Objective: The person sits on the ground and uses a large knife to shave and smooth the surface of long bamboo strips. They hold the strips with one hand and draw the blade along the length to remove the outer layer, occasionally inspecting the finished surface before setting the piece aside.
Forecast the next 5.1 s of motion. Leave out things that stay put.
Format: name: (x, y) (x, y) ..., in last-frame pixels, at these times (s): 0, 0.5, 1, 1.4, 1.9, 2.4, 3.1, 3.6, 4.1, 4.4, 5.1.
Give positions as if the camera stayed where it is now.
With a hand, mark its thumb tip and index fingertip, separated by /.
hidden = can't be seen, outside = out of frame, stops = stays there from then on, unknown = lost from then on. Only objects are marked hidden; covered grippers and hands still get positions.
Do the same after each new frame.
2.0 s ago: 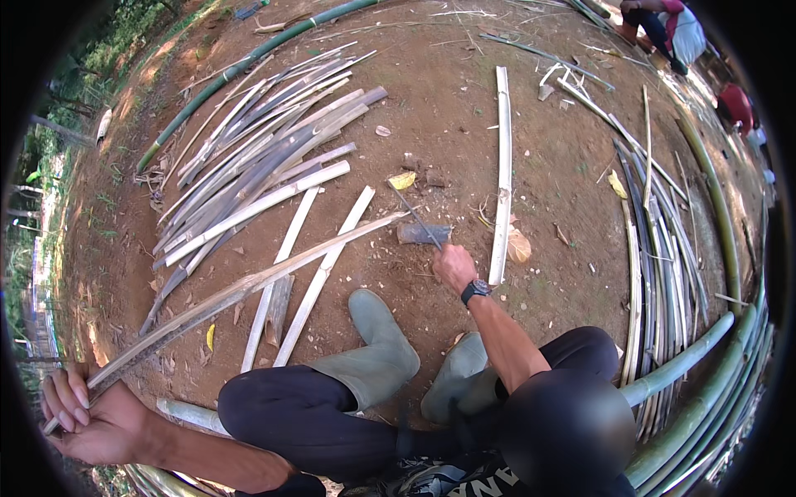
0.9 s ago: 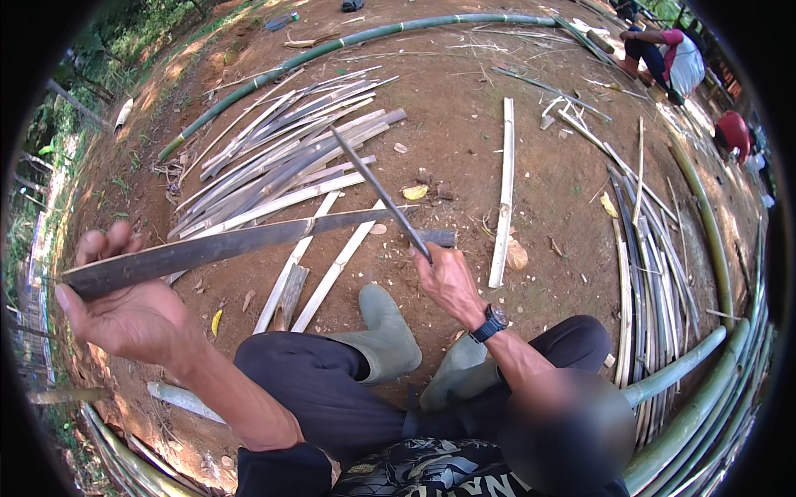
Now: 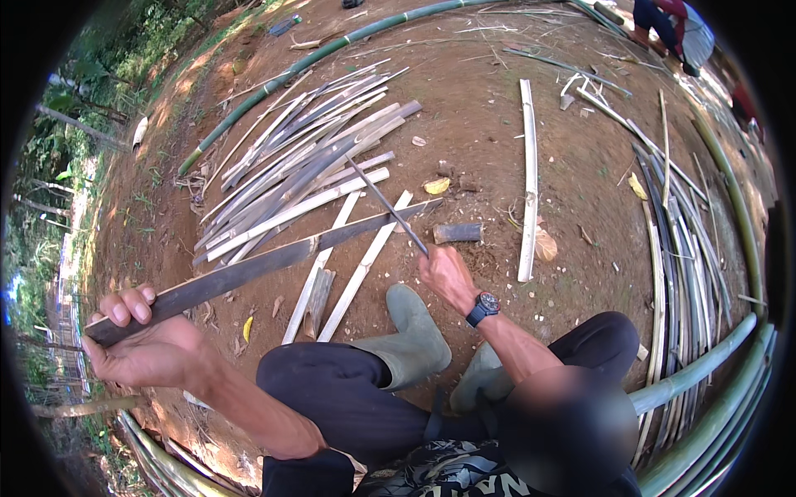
large knife: (393, 212) (383, 213) (441, 216) (449, 215) (395, 211) (439, 209) (456, 191) (498, 176) (481, 181) (469, 188) (288, 302)
wide bamboo strip with dark skin: (292, 252) (283, 255) (281, 253) (283, 248) (283, 256) (285, 248) (307, 218) (294, 314) (285, 318) (275, 313) (296, 316)
left hand: (82, 350)/(105, 330) (82, 338)/(103, 325) (86, 329)/(101, 322) (85, 320)/(103, 315) (74, 337)/(99, 323) (85, 312)/(99, 304) (67, 302)/(89, 224) unknown
right hand: (412, 262)/(418, 266) (417, 248)/(425, 255) (448, 239)/(455, 245) (458, 243)/(458, 247) (426, 244)/(431, 248) (449, 230)/(458, 237) (482, 236)/(494, 256) (505, 212)/(510, 237) (496, 223)/(506, 245) (489, 231)/(500, 249) (395, 347)/(402, 338)

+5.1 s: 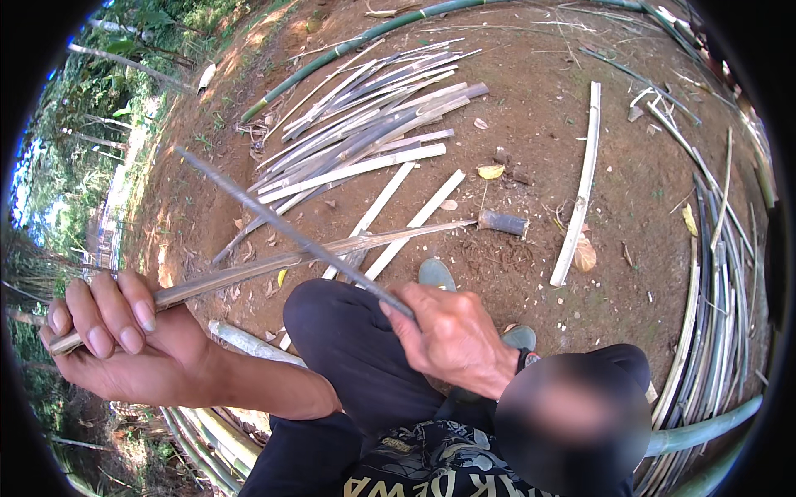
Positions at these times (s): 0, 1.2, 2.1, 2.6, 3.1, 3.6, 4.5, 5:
large knife: (311, 246) (394, 227) (455, 229) (453, 229) (472, 232) (484, 241) (529, 175) (508, 195)
wide bamboo strip with dark skin: (305, 256) (320, 241) (302, 238) (293, 238) (296, 231) (292, 232) (288, 236) (425, 179)
left hand: (55, 326)/(76, 337) (66, 287)/(81, 302) (73, 278)/(93, 285) (84, 267)/(94, 271) (82, 265)/(97, 263) (83, 263)/(99, 255) (51, 244)/(65, 186) unknown
right hand: (399, 309)/(409, 304) (436, 272)/(441, 278) (467, 263)/(474, 269) (472, 263)/(476, 267) (480, 264)/(486, 272) (491, 271)/(495, 270) (511, 194)/(509, 200) (476, 229)/(486, 226)

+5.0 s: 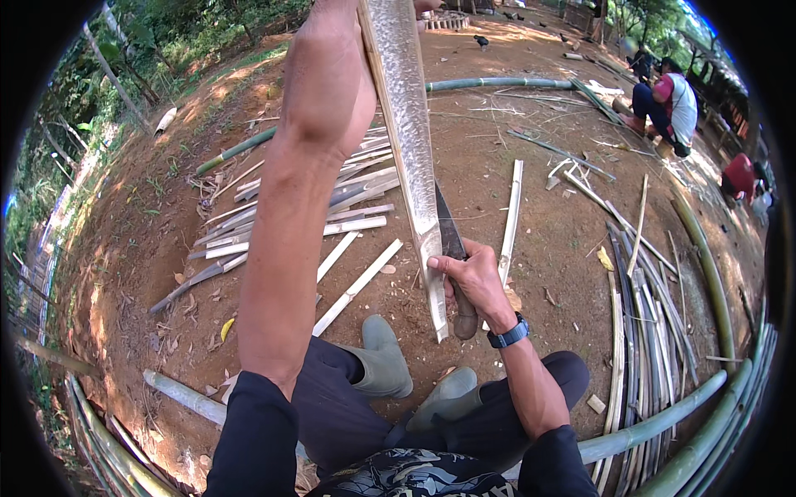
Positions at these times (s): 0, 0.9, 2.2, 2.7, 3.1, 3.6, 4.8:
large knife: (449, 234) (568, 212) (405, 250) (466, 195) (462, 195) (415, 267) (497, 188)
wide bamboo strip with dark skin: (418, 199) (424, 129) (396, 261) (413, 265) (420, 264) (410, 258) (434, 271)
left hand: outside (420, 149)/(411, 160) (362, 308)/(365, 335) (360, 331)/(363, 357) (359, 339)/(362, 365) (348, 342)/(353, 368) (358, 362)/(359, 387)
right hand: (427, 259)/(433, 259) (564, 221)/(549, 212) (440, 276)/(464, 275) (485, 238)/(496, 256) (477, 247)/(493, 262) (469, 277)/(491, 284) (511, 238)/(524, 254)

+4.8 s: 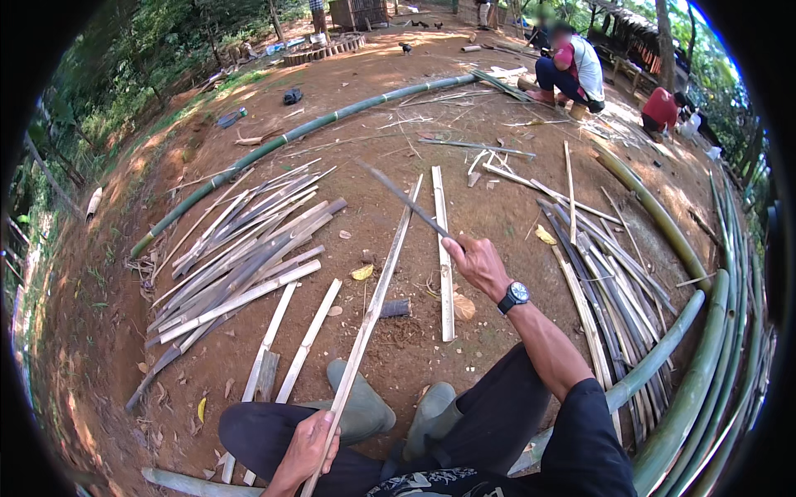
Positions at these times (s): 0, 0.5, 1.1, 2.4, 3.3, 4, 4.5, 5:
large knife: (415, 209) (486, 209) (497, 193) (382, 237) (465, 192) (340, 303) (442, 187) (497, 205)
wide bamboo strip with dark skin: (374, 308) (360, 308) (336, 300) (345, 308) (308, 284) (329, 290) (350, 303) (242, 245)
left hand: (330, 415)/(341, 437) (321, 419)/(329, 438) (304, 409)/(328, 406) (323, 419)/(319, 393) (312, 414)/(323, 397) (324, 386)/(334, 392) (330, 418)/(333, 421) (237, 323)/(230, 312)
right hand: (441, 253)/(460, 264) (497, 215)/(477, 241) (518, 211)/(490, 235) (422, 271)/(439, 279) (483, 224)/(484, 253) (391, 307)/(415, 295) (455, 229)/(468, 253) (505, 214)/(478, 238)

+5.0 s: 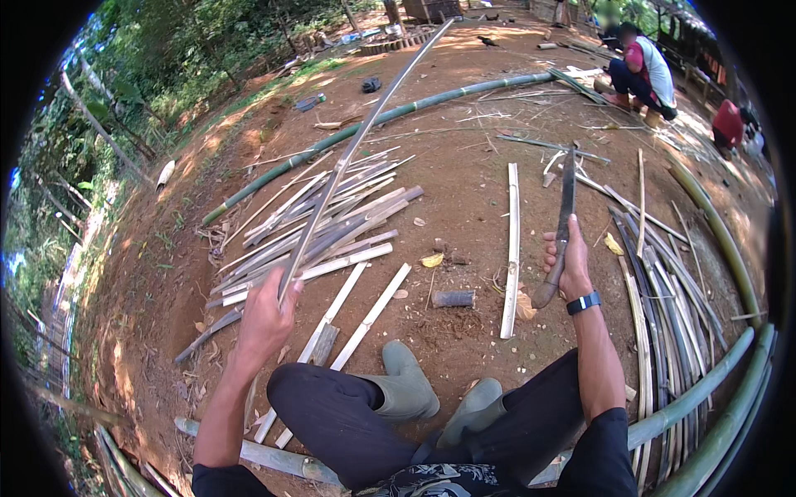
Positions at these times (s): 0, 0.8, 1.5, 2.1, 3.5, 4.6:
large knife: (567, 205) (599, 228) (615, 254) (617, 273) (617, 271) (605, 266)
wide bamboo strip with dark skin: (317, 217) (364, 257) (341, 269) (314, 260) (328, 244) (328, 244)
left hand: (303, 287)/(298, 277) (385, 275)/(386, 255) (335, 285)/(325, 263) (288, 276)/(286, 259) (335, 386)/(338, 387) (300, 409)/(315, 410)
right hand: (574, 215)/(547, 237) (596, 216)/(585, 219) (630, 250)/(627, 243) (624, 263)/(612, 259) (620, 262)/(611, 265) (603, 261)/(591, 267)

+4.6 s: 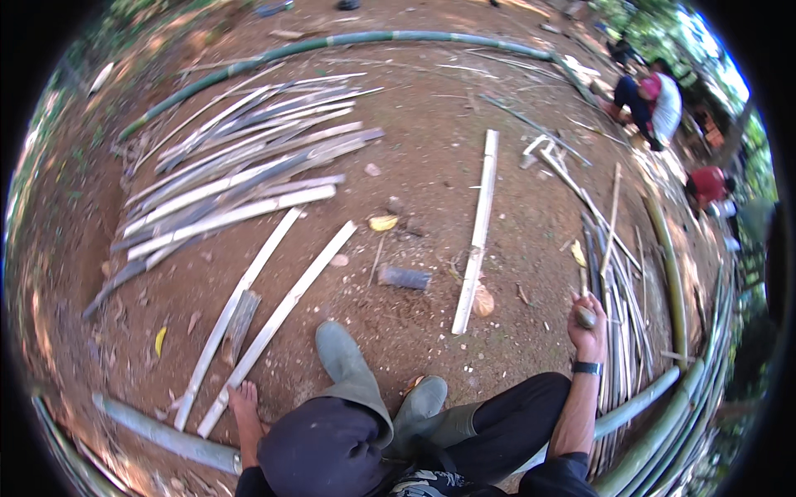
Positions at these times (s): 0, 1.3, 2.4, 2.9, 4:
large knife: (583, 292) (581, 299) (387, 278) (186, 408) (293, 316)
pale bamboo strip: (276, 318) (172, 218) (173, 319) (187, 394) (193, 364)
right hand: (583, 288)/(568, 287) (581, 294)/(572, 290) (403, 370)/(397, 348) (330, 454)/(316, 424) (345, 371)/(350, 373)

